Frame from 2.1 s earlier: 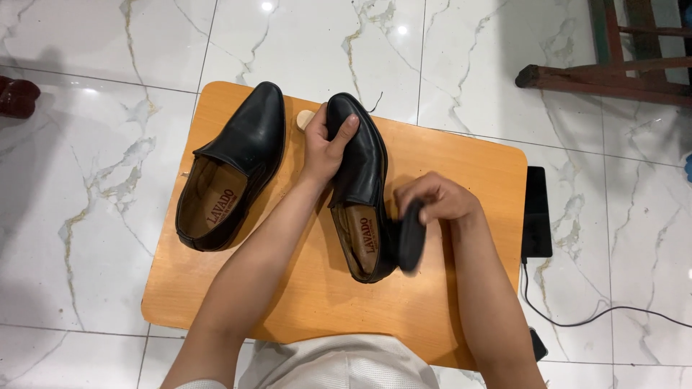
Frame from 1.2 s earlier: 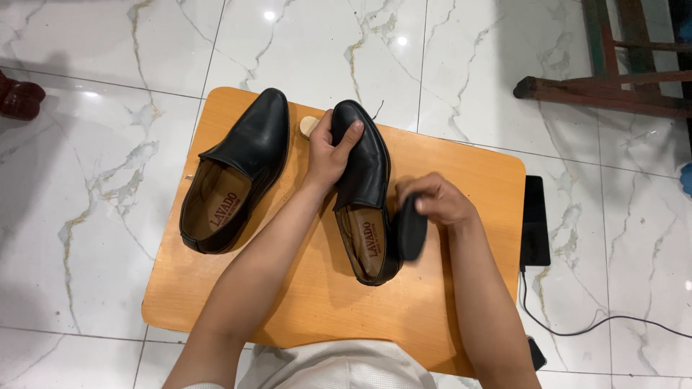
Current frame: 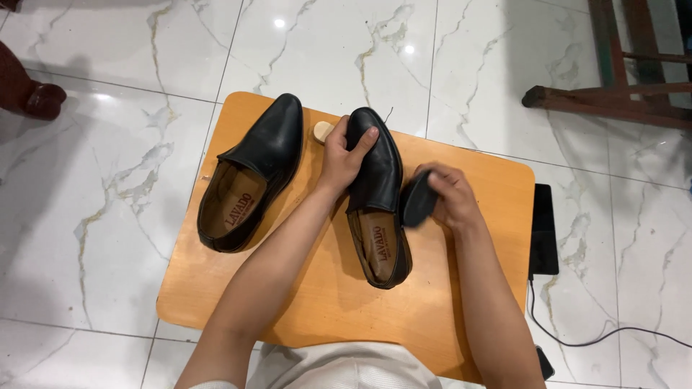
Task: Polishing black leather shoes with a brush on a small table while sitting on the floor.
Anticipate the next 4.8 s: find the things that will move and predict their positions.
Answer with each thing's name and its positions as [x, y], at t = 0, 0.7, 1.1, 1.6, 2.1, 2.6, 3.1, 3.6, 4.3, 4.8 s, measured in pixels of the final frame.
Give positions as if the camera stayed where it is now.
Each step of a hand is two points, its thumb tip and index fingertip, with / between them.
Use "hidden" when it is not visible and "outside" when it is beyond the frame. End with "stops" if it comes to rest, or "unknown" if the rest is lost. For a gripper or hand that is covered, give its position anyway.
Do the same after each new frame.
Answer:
black oval shoe brush: [418, 198] [418, 200] [417, 234] [418, 242] [414, 221] [411, 207] [410, 202] [414, 186] [416, 176] [428, 154]
left hand: [375, 127]/[367, 135] [377, 129]/[370, 134] [377, 127]/[370, 133] [379, 130]/[371, 129] [379, 155]/[366, 111] [378, 158]/[370, 114] [378, 158]/[370, 114] [377, 160]/[372, 116] [362, 168]/[379, 123] [372, 163]/[379, 139]
right hand: [428, 186]/[414, 183] [431, 179]/[416, 175] [423, 213]/[408, 209] [424, 221]/[407, 216] [423, 203]/[409, 197] [428, 187]/[413, 178] [426, 197]/[407, 195] [430, 180]/[411, 177] [432, 162]/[416, 163] [439, 155]/[426, 152]

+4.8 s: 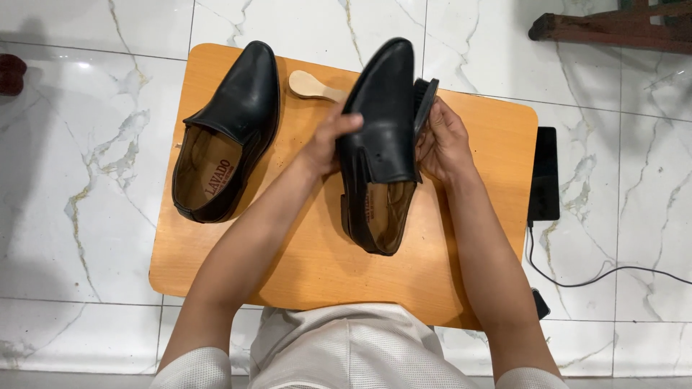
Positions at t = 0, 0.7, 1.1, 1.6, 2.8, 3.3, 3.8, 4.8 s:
black leather loafer: [379, 148] [381, 160] [378, 171] [378, 171] [391, 163] [392, 163] [380, 168] [383, 170]
black oval shoe brush: [425, 106] [412, 113] [399, 153] [376, 186] [376, 218] [360, 236] [398, 194] [406, 175]
left hand: [362, 120]/[369, 92] [370, 115]/[385, 73] [379, 108]/[399, 83] [401, 115]/[410, 90] [402, 147]/[409, 97] stops
right hand: [437, 105]/[423, 104] [409, 136]/[418, 81] [403, 176]/[382, 129] [344, 207]/[353, 180] [352, 245]/[366, 187] [335, 265]/[336, 228] [369, 226]/[394, 166] [387, 205]/[426, 174]

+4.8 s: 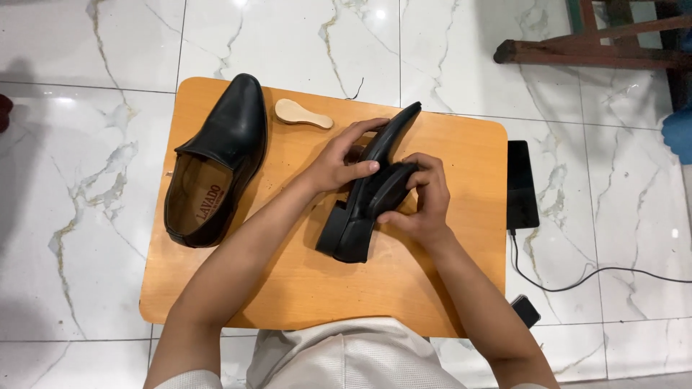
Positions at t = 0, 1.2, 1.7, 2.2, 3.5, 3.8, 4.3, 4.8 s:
black oval shoe brush: [389, 190] [393, 188] [394, 180] [411, 153] [413, 148] [416, 143] [406, 154] [415, 137]
left hand: [381, 167]/[387, 120] [385, 172]/[388, 125] [383, 169]/[386, 123] [384, 170]/[389, 123] [378, 181]/[394, 127] [377, 180]/[392, 126] [376, 180]/[390, 125] [372, 178]/[388, 123]
right hand: [372, 220]/[407, 189] [382, 206]/[414, 191] [387, 194]/[412, 182] [413, 165]/[426, 138] [406, 170]/[426, 127] [413, 164]/[430, 122] [402, 177]/[417, 132] [412, 155]/[427, 121]

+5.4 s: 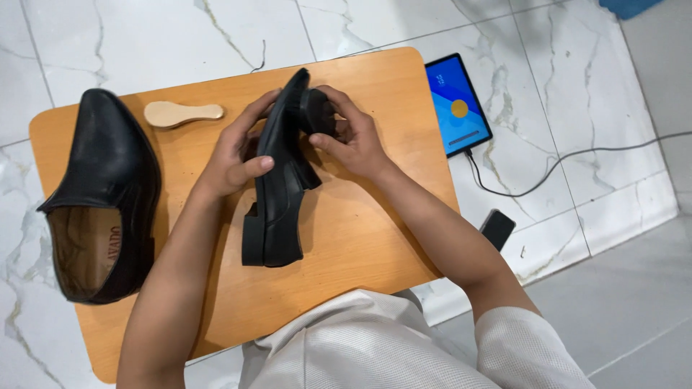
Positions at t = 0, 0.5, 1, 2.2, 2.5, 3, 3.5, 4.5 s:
black oval shoe brush: [315, 112] [316, 104] [313, 108] [312, 115] [308, 126] [310, 112] [315, 108] [311, 117]
right hand: [309, 133]/[315, 84] [309, 124]/[319, 75] [310, 137]/[314, 86] [308, 147]/[312, 93] [304, 157]/[304, 104] [307, 142]/[312, 90] [312, 135]/[326, 94] [306, 147]/[316, 96]

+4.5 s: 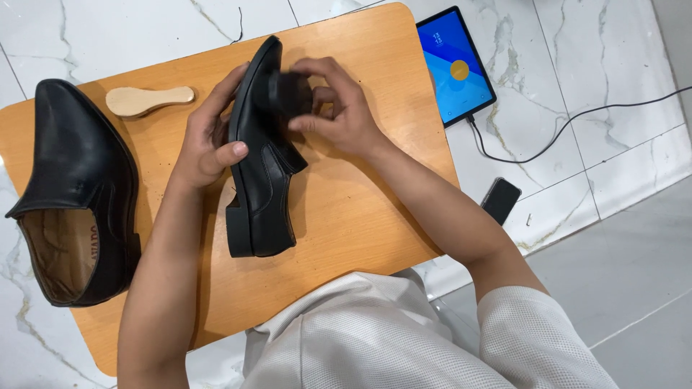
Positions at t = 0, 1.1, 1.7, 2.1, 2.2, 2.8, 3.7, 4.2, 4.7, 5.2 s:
black leather loafer: [261, 153] [259, 153] [261, 153] [260, 154] [260, 154] [260, 156] [263, 163] [258, 169] stops
black oval shoe brush: [288, 94] [283, 87] [283, 100] [285, 108] [284, 104] [283, 120] [284, 110] [284, 143] [294, 115] [293, 122]
left hand: [245, 152]/[249, 69] [246, 153]/[247, 70] [247, 151]/[249, 69] [249, 151]/[248, 70] [249, 152]/[248, 69] [249, 151]/[250, 68] [257, 154]/[252, 73] [263, 155]/[253, 75] stops
right hand: [285, 130]/[291, 70] [291, 120]/[291, 62] [290, 138]/[286, 72] [292, 142]/[286, 77] [289, 139]/[286, 72] [290, 155]/[279, 90] [289, 140]/[289, 80] [286, 169]/[283, 113] [296, 145]/[295, 84] [296, 134]/[298, 68]

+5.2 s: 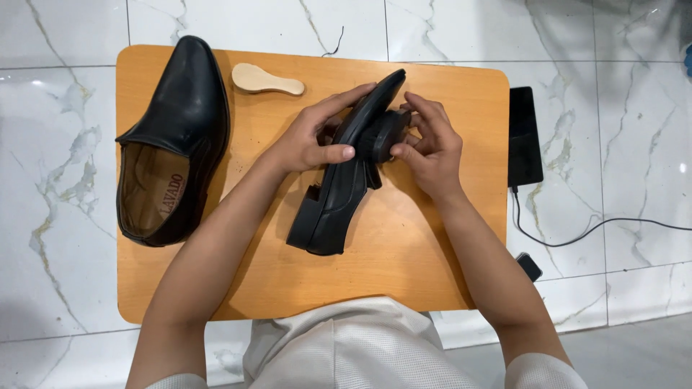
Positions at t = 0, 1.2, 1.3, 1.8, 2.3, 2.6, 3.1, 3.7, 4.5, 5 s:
black oval shoe brush: [386, 135] [382, 155] [397, 128] [397, 129] [392, 140] [387, 153] [392, 141] [400, 124] [398, 128] [395, 136]
right hand: [387, 146]/[407, 92] [393, 165]/[394, 114] [413, 132]/[418, 97] [408, 140]/[423, 90] [406, 142]/[407, 121] [399, 154]/[399, 128] [408, 139]/[400, 131] [419, 119]/[404, 126] [413, 130]/[401, 132] [410, 127]/[400, 131]

